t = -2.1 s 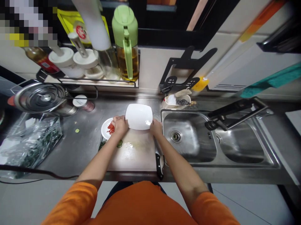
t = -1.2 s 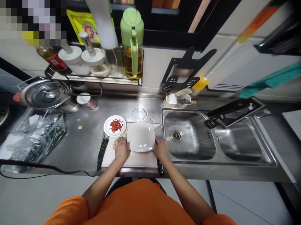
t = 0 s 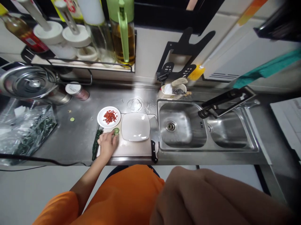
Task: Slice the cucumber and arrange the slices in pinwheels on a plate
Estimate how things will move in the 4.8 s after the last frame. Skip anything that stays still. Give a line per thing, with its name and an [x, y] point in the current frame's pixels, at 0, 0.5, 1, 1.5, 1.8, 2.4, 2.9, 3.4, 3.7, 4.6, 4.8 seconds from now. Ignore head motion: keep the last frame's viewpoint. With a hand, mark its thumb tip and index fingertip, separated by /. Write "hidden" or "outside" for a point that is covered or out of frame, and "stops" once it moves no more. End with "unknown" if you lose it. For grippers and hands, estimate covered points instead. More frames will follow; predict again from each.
thin cucumber slice: hidden hidden hidden hidden [116, 130] [127, 130] [135, 120] [136, 117] stops
left hand: [115, 136]/[114, 131] [115, 136]/[114, 131] [114, 135]/[112, 130] [116, 132]/[115, 130] [115, 133]/[115, 132] [129, 133]/[128, 131] [133, 120]/[135, 120] [134, 117]/[136, 117] [134, 119]/[137, 117] stops

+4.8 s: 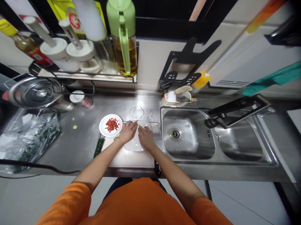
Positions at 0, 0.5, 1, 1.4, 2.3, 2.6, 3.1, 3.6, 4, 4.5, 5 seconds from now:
thin cucumber slice: hidden hidden hidden hidden [129, 139] [134, 136] [137, 131] [138, 124] stops
left hand: [136, 129]/[139, 124] [136, 129]/[139, 124] [114, 137]/[115, 133] [116, 140]/[116, 138] [128, 138]/[125, 140] [133, 135]/[132, 135] [136, 132]/[134, 132] [135, 126]/[137, 126] [136, 129]/[138, 127] stops
right hand: [140, 134]/[138, 128] [140, 134]/[138, 129] [144, 141]/[142, 136] [142, 147]/[140, 142] [135, 138]/[133, 134] [136, 135]/[135, 136] [139, 130]/[139, 131] [141, 121]/[140, 122] stops

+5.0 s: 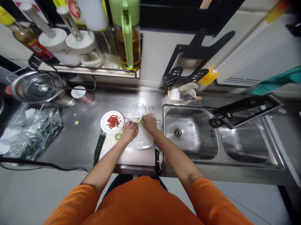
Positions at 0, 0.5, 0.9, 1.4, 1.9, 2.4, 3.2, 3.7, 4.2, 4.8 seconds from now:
thin cucumber slice: hidden hidden hidden hidden hidden hidden hidden hidden [119, 136] [139, 137]
left hand: [138, 127]/[139, 125] [138, 128]/[139, 125] [138, 128]/[139, 125] [138, 128]/[139, 125] [129, 129]/[130, 125] [118, 138]/[118, 135] [116, 137]/[117, 135] [118, 137]/[118, 133] [118, 137]/[118, 137] [139, 138]/[138, 135]
right hand: [142, 119]/[143, 120] [142, 119]/[143, 120] [142, 119]/[143, 120] [144, 123]/[143, 123] [147, 129]/[145, 128] [144, 144]/[142, 144] [141, 145]/[139, 146] [140, 145]/[138, 146] [139, 146]/[138, 147] [141, 136]/[140, 138]

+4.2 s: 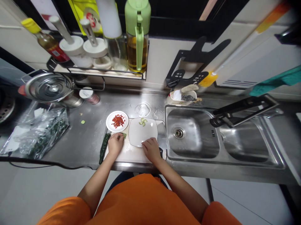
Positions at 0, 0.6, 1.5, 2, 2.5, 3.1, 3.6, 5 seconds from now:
thin cucumber slice: [124, 135] [143, 135] [152, 132] stops
left hand: [123, 135]/[122, 136] [144, 136]/[142, 134] [152, 136]/[152, 136] [151, 140]/[152, 135] [151, 142]/[152, 134] [152, 141]/[153, 134] [151, 141]/[152, 134] [139, 139]/[138, 139]
right hand: [144, 144]/[142, 145] [145, 134]/[144, 136] [155, 129]/[154, 131] [157, 136]/[155, 132] [155, 138]/[155, 132] [155, 137]/[155, 131] [155, 137]/[155, 131] [144, 139]/[143, 136]

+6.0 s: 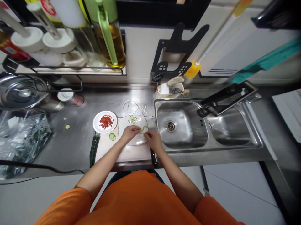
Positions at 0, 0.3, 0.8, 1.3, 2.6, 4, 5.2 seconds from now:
left hand: [140, 131]/[140, 129] [140, 127]/[142, 126] [140, 126]/[143, 126] [141, 125]/[143, 125] [140, 124]/[142, 125] [109, 137]/[109, 136] [130, 136]/[131, 137]
right hand: [145, 133]/[145, 136] [147, 131]/[147, 133] [147, 130]/[146, 132] [147, 129]/[147, 131] [148, 131]/[148, 131] [139, 141]/[140, 142] [137, 136]/[136, 139]

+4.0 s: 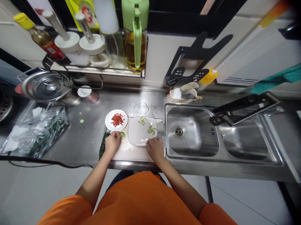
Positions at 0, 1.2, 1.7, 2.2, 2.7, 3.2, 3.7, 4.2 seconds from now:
left hand: [119, 135]/[119, 135] [139, 136]/[141, 137] [140, 141]/[141, 141] [139, 142]/[143, 140] [138, 143]/[143, 140] [138, 143]/[143, 140] [122, 134]/[124, 130] [121, 135]/[121, 132]
right hand: [148, 143]/[148, 144] [146, 137]/[145, 140] [146, 140]/[145, 142] [146, 147]/[143, 146] [144, 150]/[142, 146] [144, 150]/[142, 146] [148, 148]/[146, 144] [148, 151]/[145, 148]

